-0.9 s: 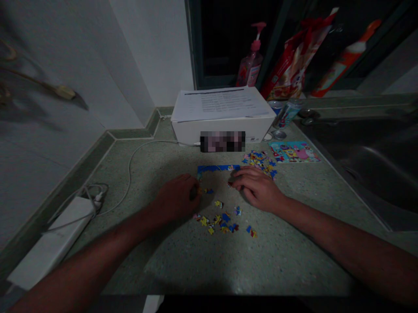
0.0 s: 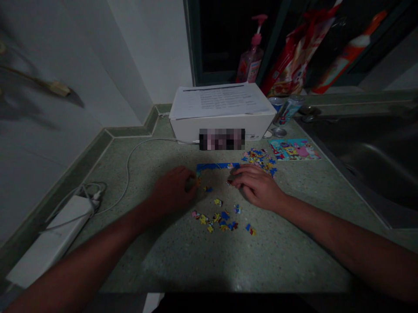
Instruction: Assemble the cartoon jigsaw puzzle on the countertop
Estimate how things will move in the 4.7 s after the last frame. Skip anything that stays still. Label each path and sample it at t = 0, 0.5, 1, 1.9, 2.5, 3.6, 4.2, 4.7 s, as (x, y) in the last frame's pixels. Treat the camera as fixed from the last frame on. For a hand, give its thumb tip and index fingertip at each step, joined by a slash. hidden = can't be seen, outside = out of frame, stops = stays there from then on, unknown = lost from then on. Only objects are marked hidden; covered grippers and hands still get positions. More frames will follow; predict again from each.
left hand: (193, 184)/(193, 181) (195, 185)/(198, 186) (196, 184)/(200, 187) (197, 184)/(197, 182) (192, 179)/(193, 181) (194, 189)/(196, 191) (199, 203)/(198, 207) (206, 210)/(205, 215)

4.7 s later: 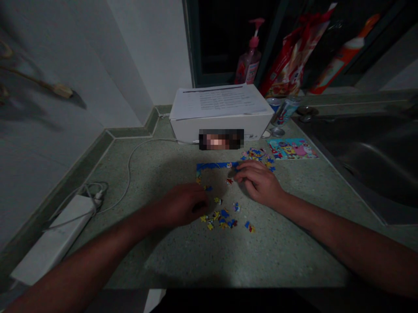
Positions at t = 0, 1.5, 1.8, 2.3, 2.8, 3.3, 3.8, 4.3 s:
orange-yellow puzzle piece: (223, 226) (222, 225) (223, 224) (221, 223) (204, 190) (198, 186) stops
left hand: (206, 208)/(205, 213) (221, 225)/(216, 225) (222, 227)/(221, 223) (219, 225)/(219, 222) (200, 196)/(204, 192) (195, 190)/(197, 188) stops

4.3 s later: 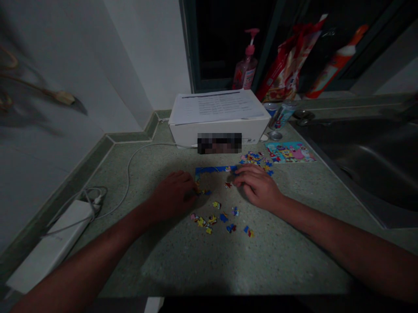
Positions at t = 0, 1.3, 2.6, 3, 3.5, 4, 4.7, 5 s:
left hand: (193, 195)/(196, 195) (190, 197)/(198, 193) (191, 195)/(194, 197) (193, 191)/(195, 194) (192, 190)/(195, 191) (193, 184)/(195, 186) (191, 183)/(194, 185) (185, 182)/(190, 177)
right hand: (244, 182)/(233, 186) (244, 182)/(233, 186) (244, 182)/(232, 186) (244, 182)/(232, 186) (244, 183)/(232, 187) (241, 188)/(229, 190) (233, 196)/(226, 197) (236, 194)/(224, 189)

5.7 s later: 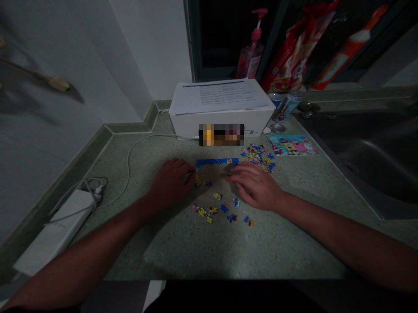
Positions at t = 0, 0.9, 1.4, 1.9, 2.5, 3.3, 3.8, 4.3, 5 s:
blue, red and yellow puzzle piece: (249, 221) (249, 221) (248, 221) (246, 203) (239, 192) (240, 189) (240, 188) (229, 186) (202, 183)
small blue and yellow puzzle piece: (208, 183) (208, 183) (208, 183) (208, 183) (208, 183) (208, 183) (216, 186) stops
left hand: (192, 174)/(194, 175) (188, 173)/(189, 174) (188, 172)/(189, 174) (189, 172)/(191, 173) (190, 171)/(193, 171) (190, 171)/(194, 170) (207, 192)/(215, 186) (193, 173)/(198, 164) (184, 170)/(191, 160)
right hand: (240, 185)/(226, 181) (244, 176)/(233, 166) (250, 224)/(253, 216) (252, 202)/(249, 206) (240, 196)/(242, 193) (245, 192)/(240, 189) (245, 192)/(241, 187) (235, 189)/(231, 184) (205, 186)/(205, 182)

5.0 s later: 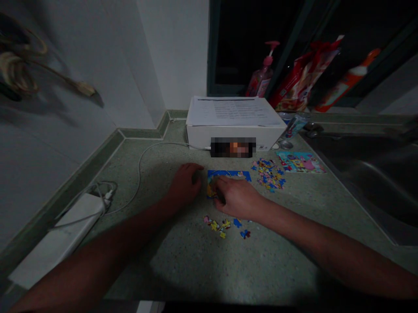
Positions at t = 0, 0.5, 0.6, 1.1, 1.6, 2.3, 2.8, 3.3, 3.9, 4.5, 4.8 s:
right hand: (218, 198)/(217, 194) (217, 198)/(217, 194) (216, 198)/(217, 193) (223, 189)/(221, 190) (247, 187)/(244, 188) (242, 192)/(239, 194) (233, 226)/(227, 217) (232, 226)/(226, 221) (244, 202)/(234, 203) (253, 195)/(241, 196) (250, 195)/(238, 195)

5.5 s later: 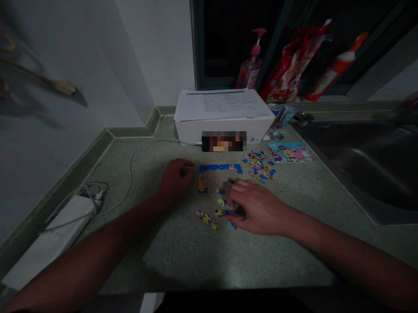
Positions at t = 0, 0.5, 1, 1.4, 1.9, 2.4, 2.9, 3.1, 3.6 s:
blue puzzle piece: (227, 213) (230, 209) (231, 206) (230, 206) (214, 188) (211, 189) stops
left hand: (190, 171)/(194, 167) (190, 171)/(193, 167) (190, 170)/(193, 167) (190, 170)/(194, 167) (197, 179)/(200, 167) (199, 182)/(201, 167) stops
right hand: (229, 213)/(231, 208) (235, 210)/(227, 210) (236, 208)/(233, 206) (236, 208)/(233, 205) (217, 191)/(217, 187) (214, 190)/(214, 187) (214, 192)/(213, 189) (213, 191)/(213, 189) (216, 182)/(214, 185)

